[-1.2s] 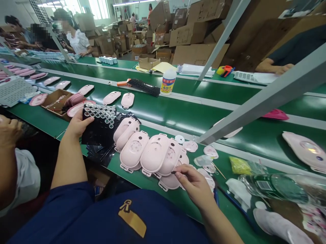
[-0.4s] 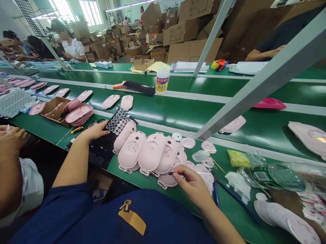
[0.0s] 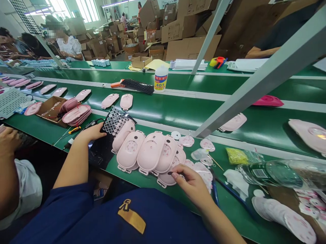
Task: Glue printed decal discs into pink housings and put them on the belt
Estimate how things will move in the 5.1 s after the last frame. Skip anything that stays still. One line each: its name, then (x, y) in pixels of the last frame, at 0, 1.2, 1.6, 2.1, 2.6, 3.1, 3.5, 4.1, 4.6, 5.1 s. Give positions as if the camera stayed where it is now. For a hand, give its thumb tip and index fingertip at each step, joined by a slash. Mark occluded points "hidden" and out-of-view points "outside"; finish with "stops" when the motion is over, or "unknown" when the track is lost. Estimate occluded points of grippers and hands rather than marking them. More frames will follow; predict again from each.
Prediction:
pink oval housing: (151, 151) (173, 156) (176, 159) (177, 159) (174, 158) (169, 151) (171, 156) (173, 159) (152, 156) (149, 145)
black dot sticker: (170, 173) (188, 162) (184, 162) (183, 162) (181, 160) (173, 148) (171, 151) (157, 144) (146, 139) (153, 132)
left hand: (108, 134)/(109, 124) (174, 165)/(170, 137) (180, 170)/(175, 141) (179, 169)/(175, 141) (177, 167)/(174, 140) (173, 157)/(167, 133) (175, 153)/(171, 136) (177, 149)/(168, 136) (149, 148)/(145, 138) (149, 138)/(146, 132)
right hand: (171, 172)/(171, 175) (192, 165)/(189, 164) (189, 169)/(185, 167) (188, 169)/(183, 169) (189, 167)/(185, 161) (182, 169)/(179, 151) (172, 171)/(174, 152) (171, 180)/(174, 157) (165, 185)/(157, 172) (184, 183)/(179, 176)

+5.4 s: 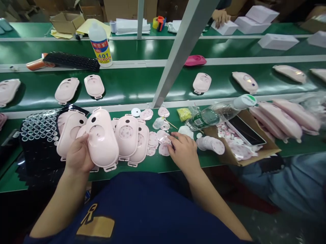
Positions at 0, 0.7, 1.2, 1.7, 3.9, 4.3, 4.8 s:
pink oval housing: (102, 139) (115, 139) (124, 142) (131, 145) (135, 161) (140, 149) (138, 152)
printed decal disc: (163, 137) (163, 137) (163, 139) (134, 145) (147, 150) (138, 160) (136, 159)
black dot sticker: (94, 119) (108, 120) (119, 124) (130, 127) (138, 180) (134, 178) (136, 181)
left hand: (90, 130)/(96, 124) (103, 135)/(106, 122) (116, 141)/(115, 123) (125, 144)/(122, 126) unknown
right hand: (169, 143)/(165, 138) (167, 152)/(161, 149) (169, 146)/(161, 144) (151, 164)/(132, 152) (151, 144)/(134, 124) (142, 154)/(154, 120) (142, 164)/(150, 123)

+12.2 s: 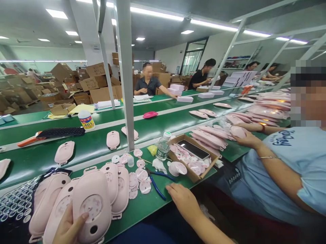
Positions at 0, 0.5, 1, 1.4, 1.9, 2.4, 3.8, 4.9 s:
pink oval housing: (92, 205) (102, 205) (101, 205) (113, 198) (124, 190) (123, 190) (125, 190) (121, 192)
printed decal disc: (92, 207) (101, 206) (101, 206) (114, 200) (125, 194) (124, 193) (125, 200) (121, 208)
small white figure charm: (170, 186) (168, 187) (167, 189) (163, 181) (134, 197) (122, 193) (124, 201) (121, 206)
black dot sticker: (94, 229) (102, 231) (102, 231) (114, 225) (125, 216) (125, 217) (126, 223) (123, 222)
left hand: (89, 204)/(83, 192) (96, 206)/(93, 190) (96, 207)/(92, 189) (109, 202)/(107, 185) (121, 196)/(118, 178) (120, 195)/(119, 177) (125, 202)/(121, 184) (125, 204)/(118, 190)
right hand: (172, 192)/(165, 189) (176, 196)/(168, 193) (169, 192)/(162, 181) (162, 184)/(163, 182) (135, 200)/(136, 198) (128, 204)/(120, 195) (130, 203)/(136, 169) (129, 210)/(133, 173)

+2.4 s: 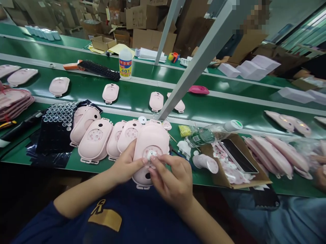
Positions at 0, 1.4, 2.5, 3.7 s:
pink oval housing: (151, 152) (154, 154) (149, 153) (149, 145)
printed decal disc: (151, 155) (151, 163) (146, 166) (152, 152)
small white figure charm: (151, 155) (150, 163) (145, 165) (151, 151)
black dot sticker: (148, 176) (147, 181) (145, 179) (153, 167)
left hand: (149, 156)/(148, 138) (153, 166)/(148, 145) (151, 166)/(143, 148) (149, 159)/(144, 138)
right hand: (154, 167)/(151, 157) (155, 167)/(173, 141) (151, 171)/(169, 143) (147, 166)/(163, 137)

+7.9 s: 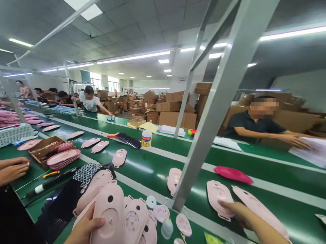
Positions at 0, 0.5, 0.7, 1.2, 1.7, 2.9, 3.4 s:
pink oval housing: (108, 216) (82, 193) (84, 188) (100, 201) stops
pink oval housing: hidden hidden hidden (136, 239) outside (132, 225) outside
printed decal disc: (179, 242) (179, 242) (179, 242) hidden hidden outside outside
left hand: (106, 215)/(103, 195) (80, 194)/(79, 181) (83, 190)/(84, 177) (102, 194)/(106, 178) outside/(122, 236) (129, 217)/(132, 204) (132, 235)/(141, 222)

